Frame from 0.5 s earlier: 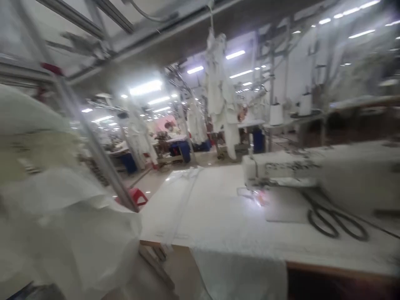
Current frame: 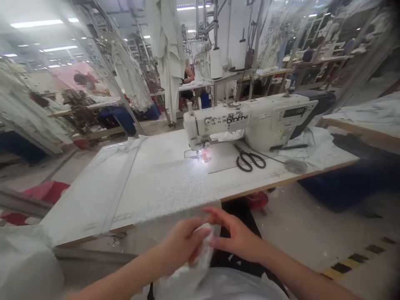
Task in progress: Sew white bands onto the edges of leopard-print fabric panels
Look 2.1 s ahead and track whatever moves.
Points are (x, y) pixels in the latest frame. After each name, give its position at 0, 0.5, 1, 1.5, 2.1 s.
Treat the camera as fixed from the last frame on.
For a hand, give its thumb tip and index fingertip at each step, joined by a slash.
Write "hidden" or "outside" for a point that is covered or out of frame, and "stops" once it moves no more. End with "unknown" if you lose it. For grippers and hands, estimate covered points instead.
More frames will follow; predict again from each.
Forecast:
white fabric band: (200, 246) (253, 236) (247, 236) (252, 234) (273, 214)
white fabric band: (200, 246) (253, 236) (247, 236) (252, 231) (260, 229)
left hand: (201, 226)/(195, 238) (219, 221)/(221, 222) (219, 230)/(221, 220) (239, 231)/(241, 222) (252, 224)/(252, 210)
right hand: (213, 243)/(204, 216) (280, 237)/(285, 243) (280, 246)/(278, 245) (281, 255)/(279, 254) (279, 205)/(281, 206)

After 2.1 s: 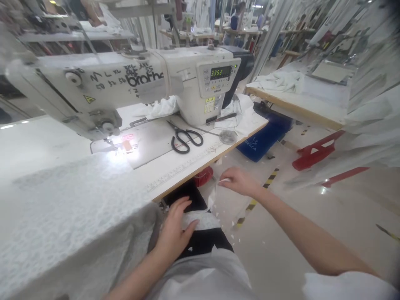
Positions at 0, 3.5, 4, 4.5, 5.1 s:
leopard-print fabric panel: (72, 217) (78, 234) (80, 224) (83, 227) (68, 220)
white fabric band: (212, 197) (122, 200) (124, 193) (123, 201) (128, 209)
left hand: (194, 217)/(192, 201) (110, 175)/(116, 167) (109, 168)/(115, 159) (109, 168)/(115, 159) (117, 195)/(120, 180)

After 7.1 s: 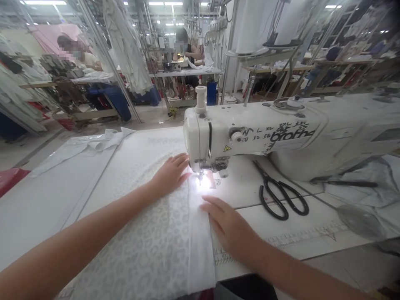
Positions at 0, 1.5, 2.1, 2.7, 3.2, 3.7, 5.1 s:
leopard-print fabric panel: (153, 233) (156, 263) (159, 256) (154, 266) (149, 275) (147, 232) (153, 173)
white fabric band: (201, 233) (216, 273) (217, 266) (219, 283) (215, 292) (207, 242) (189, 164)
left hand: (190, 176)/(194, 168) outside outside outside (189, 254)/(186, 228) (196, 236)/(200, 209) (195, 209)/(204, 206)
right hand: (216, 223)/(201, 214) outside outside outside outside outside (209, 203)/(203, 210)

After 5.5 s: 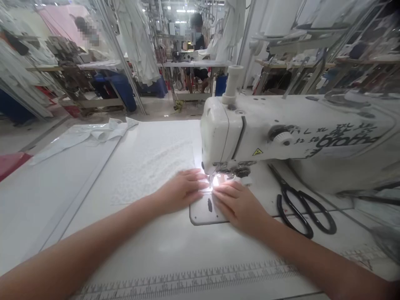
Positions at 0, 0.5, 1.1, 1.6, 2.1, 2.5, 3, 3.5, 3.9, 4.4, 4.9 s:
leopard-print fabric panel: (159, 163) (156, 156) (157, 245) (148, 256) (152, 251) (153, 254) (152, 244) (152, 245) (152, 244) (152, 245) (153, 249)
white fabric band: (198, 154) (197, 151) (139, 185) (127, 191) (130, 189) (130, 188) (134, 189) stops
left hand: (203, 195)/(211, 190) (190, 171)/(194, 166) (148, 253)/(128, 261) (206, 207)/(213, 192) (209, 211)/(216, 194) (209, 212)/(216, 194) (208, 213)/(217, 196) (207, 213)/(215, 194) (208, 212)/(214, 193) (206, 211)/(216, 194) (208, 215)/(216, 199)
right hand: (220, 201)/(211, 194) (222, 200)/(214, 193) (220, 217)/(211, 201) (219, 222)/(213, 205) (221, 219)/(214, 202) (221, 220)/(215, 201) (223, 220)/(216, 202) (224, 218)/(215, 200) (224, 217)/(215, 198) (229, 209)/(222, 198) (229, 216)/(219, 203)

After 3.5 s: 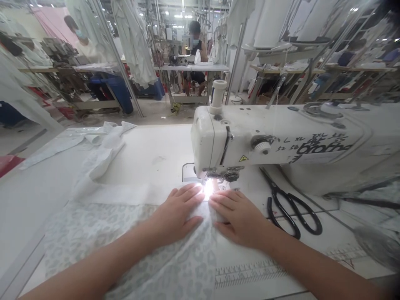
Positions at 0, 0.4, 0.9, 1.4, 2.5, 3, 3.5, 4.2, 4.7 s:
leopard-print fabric panel: (144, 250) (144, 249) (144, 250) (145, 254) hidden (146, 252) outside outside outside
white fabric band: (125, 195) (126, 195) (127, 193) (127, 194) hidden (116, 193) (91, 289) (108, 296) (113, 297)
black scissors: (286, 205) (286, 205) (286, 205) (286, 205) (282, 202) (292, 217) outside outside outside
right hand: (216, 222)/(208, 204) (216, 221)/(208, 202) (221, 213)/(214, 202) (221, 220)/(211, 207) (278, 209)/(280, 204) (293, 233)/(298, 237) outside outside outside

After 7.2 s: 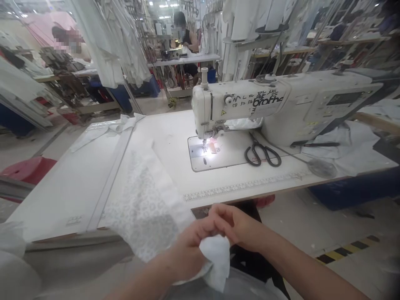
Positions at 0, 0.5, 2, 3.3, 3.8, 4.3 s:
leopard-print fabric panel: (147, 208) (153, 217) outside (171, 283) (166, 277) (166, 277)
leopard-print fabric panel: hidden hidden (169, 245) (171, 243) (192, 238) (161, 194)
left hand: (228, 240)/(225, 240) (206, 220)/(206, 219) outside (205, 259)/(208, 264) (142, 225)/(151, 231) (170, 150)/(168, 138)
right hand: (217, 239)/(221, 224) (220, 199)/(225, 216) (206, 249)/(204, 256) (185, 226)/(186, 223) (213, 215)/(221, 229) (211, 250)/(207, 253)

